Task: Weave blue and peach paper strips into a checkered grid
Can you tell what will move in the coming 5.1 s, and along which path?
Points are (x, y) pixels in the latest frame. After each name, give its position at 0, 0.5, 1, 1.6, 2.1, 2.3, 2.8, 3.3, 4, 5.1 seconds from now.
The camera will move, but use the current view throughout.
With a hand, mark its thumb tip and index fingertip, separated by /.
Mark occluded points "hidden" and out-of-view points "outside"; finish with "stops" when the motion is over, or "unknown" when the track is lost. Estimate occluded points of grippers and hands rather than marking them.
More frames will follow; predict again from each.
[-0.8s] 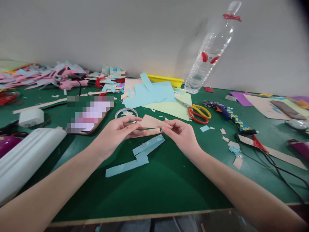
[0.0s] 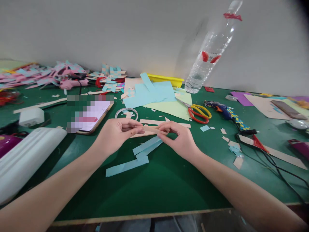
folded peach paper strip: (153, 130) (151, 127) (151, 126) (150, 125) (150, 124) (151, 123) (151, 122) (153, 123) (148, 128) (149, 128)
flat peach paper strip: (152, 122) (152, 122) (152, 122) (152, 122) (152, 122) (152, 122) (152, 122) (152, 122) (152, 122) (153, 111)
left hand: (145, 129)/(142, 129) (143, 127)/(142, 126) (142, 126)/(143, 125) (138, 123)/(139, 121) (138, 123)/(139, 121) (137, 123)/(139, 122) (137, 123)/(138, 122) (138, 125)/(138, 123) (138, 128)/(138, 125) (138, 125)/(143, 121)
right hand: (160, 135)/(159, 134) (161, 128)/(163, 125) (161, 128)/(163, 126) (160, 132)/(160, 129) (162, 128)/(162, 125) (163, 127)/(163, 126) (165, 125)/(165, 125) (166, 125)/(166, 124) (164, 131)/(162, 128) (168, 128)/(164, 107)

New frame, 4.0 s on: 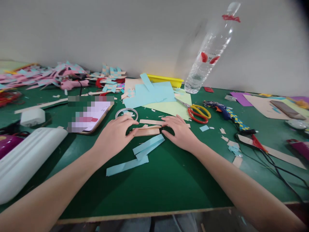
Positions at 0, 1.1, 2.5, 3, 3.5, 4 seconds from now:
flat peach paper strip: (151, 122) (153, 111) hidden hidden hidden hidden
left hand: (138, 128)/(138, 125) (138, 125)/(143, 121) (144, 137)/(146, 140) (141, 132)/(144, 133) (148, 135)/(146, 129) (147, 135)/(145, 131)
right hand: (164, 131)/(162, 128) (168, 127)/(164, 107) (160, 137)/(165, 116) (162, 131)/(161, 128) (164, 130)/(165, 126) (163, 131)/(165, 126)

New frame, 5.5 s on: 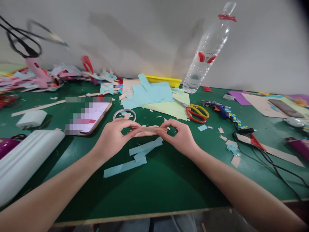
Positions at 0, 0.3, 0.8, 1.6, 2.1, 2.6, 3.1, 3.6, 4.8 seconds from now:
right hand: (159, 132)/(161, 131) (159, 132)/(161, 131) (163, 129)/(162, 128) (163, 129)/(163, 128) (163, 127)/(164, 128) (163, 128)/(163, 130) (163, 128)/(164, 130) (165, 126)/(164, 127) (161, 134)/(155, 132)

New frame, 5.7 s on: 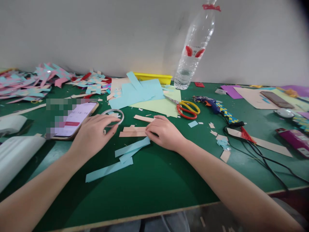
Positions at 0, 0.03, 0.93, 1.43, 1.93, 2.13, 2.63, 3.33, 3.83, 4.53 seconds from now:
folded peach paper strip: (135, 129) (135, 129) (135, 129) (133, 129) (136, 130) (136, 129) (141, 119) (134, 124) (136, 131) (143, 129)
thin white tape roll: (113, 117) (113, 117) (116, 115) (115, 118) (118, 119) (119, 120) (114, 124) stops
left hand: (117, 125)/(119, 120) (115, 125)/(117, 119) (118, 125)/(119, 122) (119, 126)/(120, 124) (120, 127)/(122, 126) (121, 128)/(122, 127) (122, 129)/(123, 127) (120, 126)/(125, 114) (130, 136)/(133, 134) (127, 131)/(129, 131)
right hand: (147, 131)/(148, 136) (147, 131)/(149, 136) (149, 126)/(146, 128) (144, 135)/(140, 134) (149, 131)/(146, 129) (149, 130)/(146, 129) (153, 124)/(149, 120) (149, 126)/(144, 120) (145, 134)/(134, 132) (149, 128)/(140, 124)

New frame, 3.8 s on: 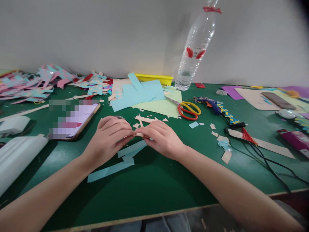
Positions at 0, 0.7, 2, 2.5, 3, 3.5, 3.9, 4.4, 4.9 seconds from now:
folded peach paper strip: (138, 132) (145, 130) (154, 123) (158, 118) (161, 115) (163, 121) (148, 128) (133, 142) (122, 130)
left hand: (132, 137)/(135, 135) (129, 132)/(131, 132) (124, 133)/(131, 131) (130, 144)/(137, 141) (119, 128)/(123, 126) (118, 129)/(125, 127) (124, 134)/(131, 132) (137, 143)/(137, 142) (116, 119)/(118, 123)
right hand: (146, 135)/(135, 133) (151, 129)/(142, 125) (166, 114)/(165, 113) (169, 111)/(169, 110) (171, 107)/(170, 106) (167, 110)/(167, 109) (146, 122)/(148, 124) (132, 142)/(138, 141) (149, 161)/(148, 151)

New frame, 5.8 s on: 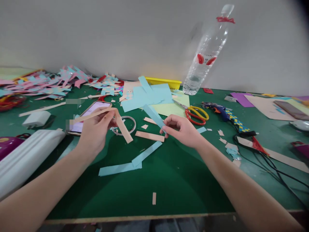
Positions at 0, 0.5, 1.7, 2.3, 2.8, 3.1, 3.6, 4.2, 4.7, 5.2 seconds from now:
folded peach paper strip: (119, 118) (129, 125) (131, 135) (139, 140) (145, 141) (146, 142) (142, 143) (147, 148) (148, 143) (155, 140)
folded blue paper strip: (154, 117) (149, 129) (148, 134) (151, 134) (150, 131) (149, 131) (148, 132) (150, 138) (151, 136) (139, 139)
left hand: (114, 111)/(117, 111) (127, 117)/(125, 118) (141, 130)/(136, 131) (142, 135)/(141, 133) (144, 133)/(140, 124) (143, 133)/(144, 121) (141, 131)/(143, 126) (146, 139)/(147, 137) (143, 135)/(143, 136) (143, 132)/(145, 131)
right hand: (163, 128)/(165, 129) (161, 128)/(160, 131) (150, 141)/(152, 138) (152, 139)/(149, 123) (152, 134)/(153, 126) (152, 135)/(152, 128) (153, 134)/(153, 128) (151, 138)/(151, 131) (154, 133)/(154, 128) (157, 130)/(155, 128)

